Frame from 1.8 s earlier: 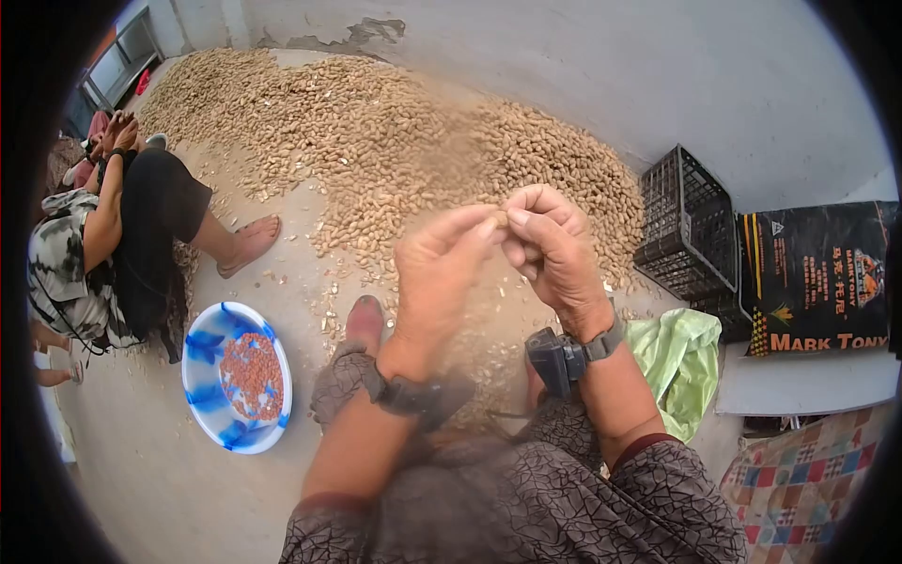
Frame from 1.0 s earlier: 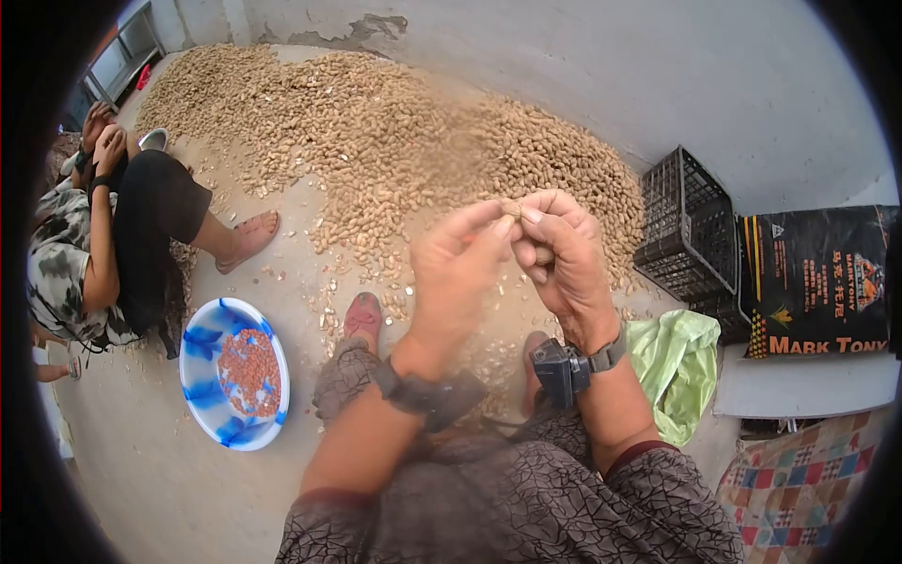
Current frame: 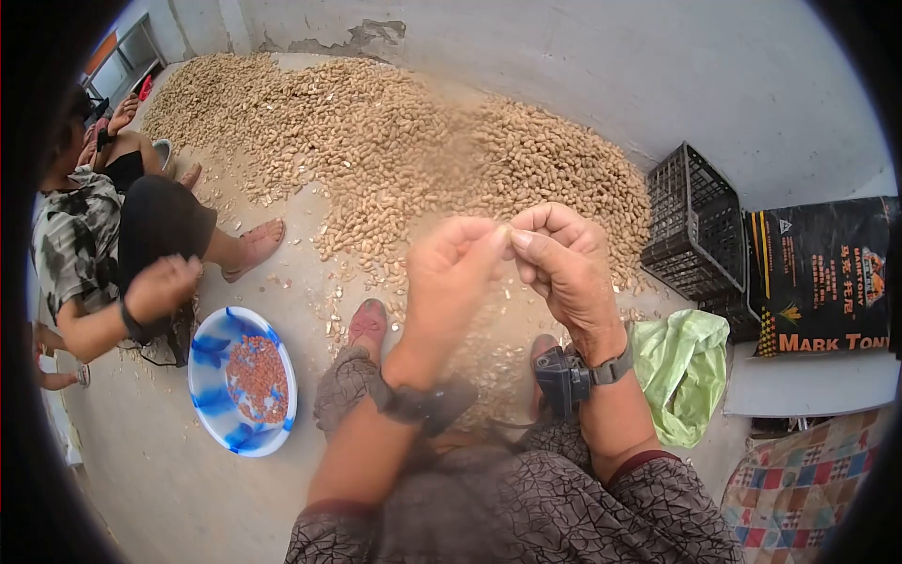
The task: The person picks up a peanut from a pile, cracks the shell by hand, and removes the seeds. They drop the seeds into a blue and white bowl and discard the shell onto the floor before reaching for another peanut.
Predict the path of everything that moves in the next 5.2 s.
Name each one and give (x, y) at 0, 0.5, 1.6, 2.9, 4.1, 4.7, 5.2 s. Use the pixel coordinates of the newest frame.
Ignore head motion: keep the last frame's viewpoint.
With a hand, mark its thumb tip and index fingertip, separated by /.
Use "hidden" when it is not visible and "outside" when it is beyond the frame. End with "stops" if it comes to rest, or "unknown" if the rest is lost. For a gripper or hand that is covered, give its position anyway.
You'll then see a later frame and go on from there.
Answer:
tan peanut pod: (507, 231) (510, 244) (509, 237) (535, 251) hidden hidden hidden
tan peanut pod: hidden hidden hidden hidden (548, 270) (522, 241) (536, 235)
left hand: (497, 236)/(503, 232) (504, 246)/(511, 237) (494, 237)/(513, 239) (533, 257)/(538, 266) (543, 261)/(550, 247) (504, 229)/(515, 247) (516, 245)/(527, 240)
right hand: (521, 234)/(514, 231) (525, 237)/(519, 233) (554, 236)/(543, 245) (546, 235)/(543, 248) (553, 214)/(534, 255) (546, 231)/(531, 230) (552, 235)/(544, 228)

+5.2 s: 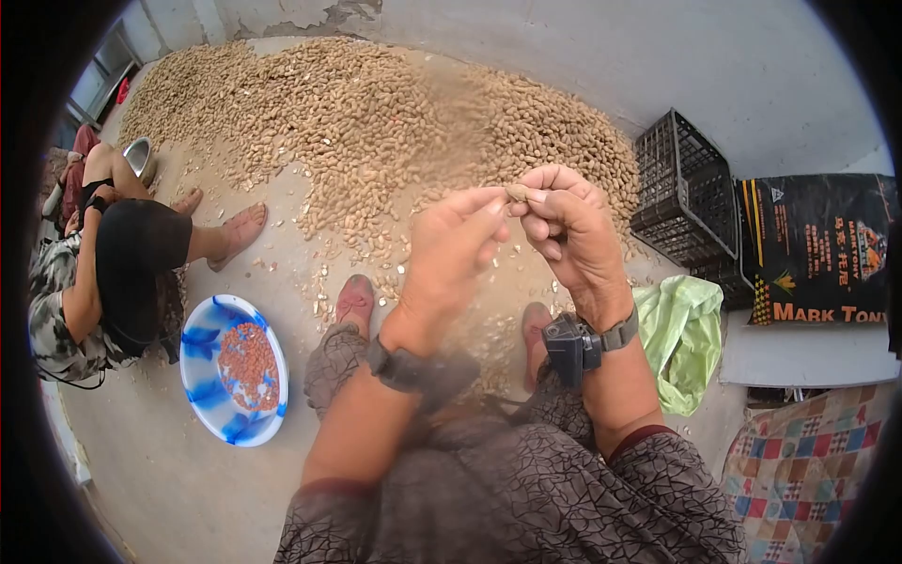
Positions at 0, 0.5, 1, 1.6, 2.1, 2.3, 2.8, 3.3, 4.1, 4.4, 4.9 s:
tan peanut pod: (517, 192) (508, 195) (514, 195) (498, 195) (508, 219) (504, 217) (513, 217) hidden hidden hidden hidden
tan peanut pod: hidden hidden hidden hidden hidden hidden hidden hidden (482, 196) (493, 203) (508, 192)
left hand: (497, 203)/(509, 198) (502, 202)/(502, 181) (511, 211)/(512, 186) (490, 204)/(502, 196) (500, 221)/(514, 221) (499, 220)/(511, 222) (492, 219)/(511, 218) (528, 235)/(538, 216) (472, 197)/(479, 194) (474, 195)/(491, 201) (492, 198)/(506, 183)
right hand: (535, 189)/(526, 184) (524, 186)/(513, 198) (530, 184)/(517, 199) (519, 192)/(510, 197) (521, 219)/(518, 224) (515, 218)/(513, 224) (547, 200)/(536, 210) (520, 178)/(502, 219) (522, 182)/(502, 190) (505, 201)/(500, 195) (528, 190)/(516, 194)

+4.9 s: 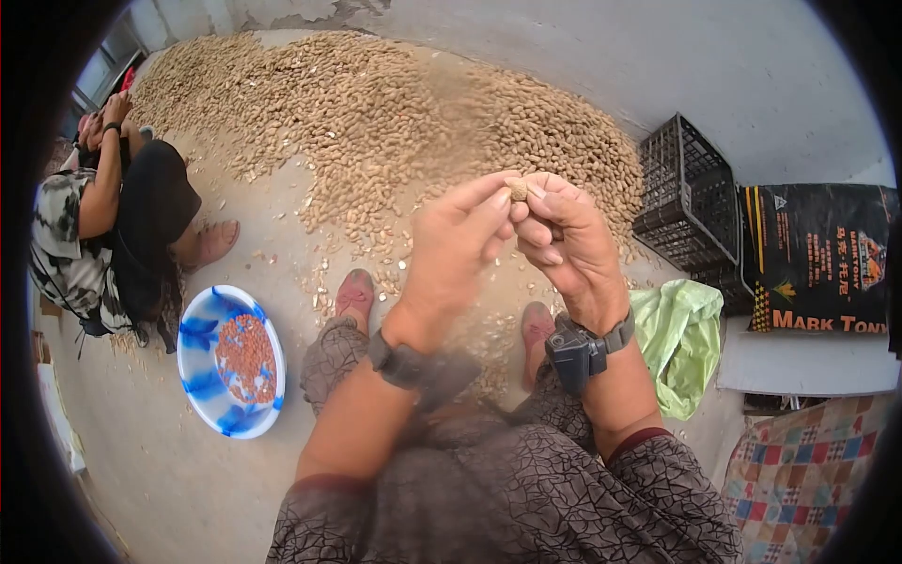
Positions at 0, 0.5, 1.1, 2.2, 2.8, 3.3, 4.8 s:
tan peanut pod: (516, 188) (500, 194) (520, 207) hidden hidden (502, 184) (523, 209)
left hand: (499, 193)/(514, 178) (486, 184)/(506, 196) (513, 210)/(536, 209) (507, 191)/(538, 212) (477, 184)/(527, 217) (484, 180)/(507, 211) (493, 189)/(512, 221)
right hand: (536, 186)/(524, 190) (524, 185)/(517, 196) (509, 214)/(492, 199) (511, 200)/(493, 200) (498, 201)/(491, 213) (506, 204)/(502, 192) (543, 206)/(528, 208)

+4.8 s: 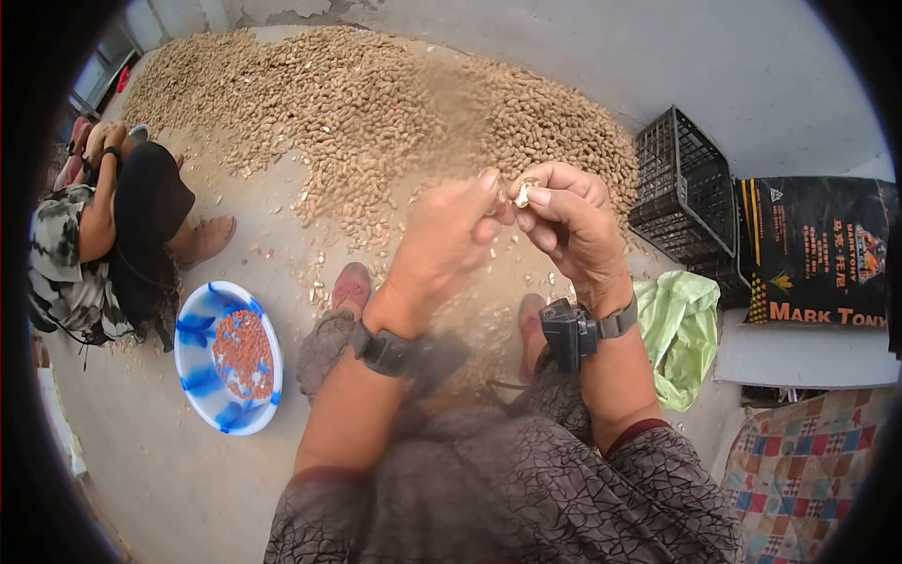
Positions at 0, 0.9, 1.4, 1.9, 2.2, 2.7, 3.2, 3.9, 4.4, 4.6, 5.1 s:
tan peanut pod: hidden hidden hidden hidden hidden hidden hidden (527, 221) (490, 185) (487, 188) hidden
handful of red peanut seeds: hidden (400, 230) (352, 201) (344, 203) (350, 211) (363, 239) hidden hidden hidden hidden hidden
left hand: (488, 174)/(508, 206) (406, 183)/(434, 208) (336, 173)/(367, 184) (321, 188)/(350, 191) (328, 196)/(355, 207) (344, 200)/(374, 214) (393, 172)/(423, 196) (513, 229)/(521, 239) (468, 176)/(486, 198) (472, 182)/(498, 207) (477, 200)/(500, 223)
right hand: (539, 190)/(523, 192) (529, 220)/(538, 235) (490, 207)/(494, 215) (474, 216)/(483, 221) (479, 211)/(485, 222) (435, 144)/(438, 154) (452, 120)/(450, 153) (523, 179)/(505, 214) (503, 196)/(496, 180) (490, 204)/(487, 186) (490, 197)/(502, 207)

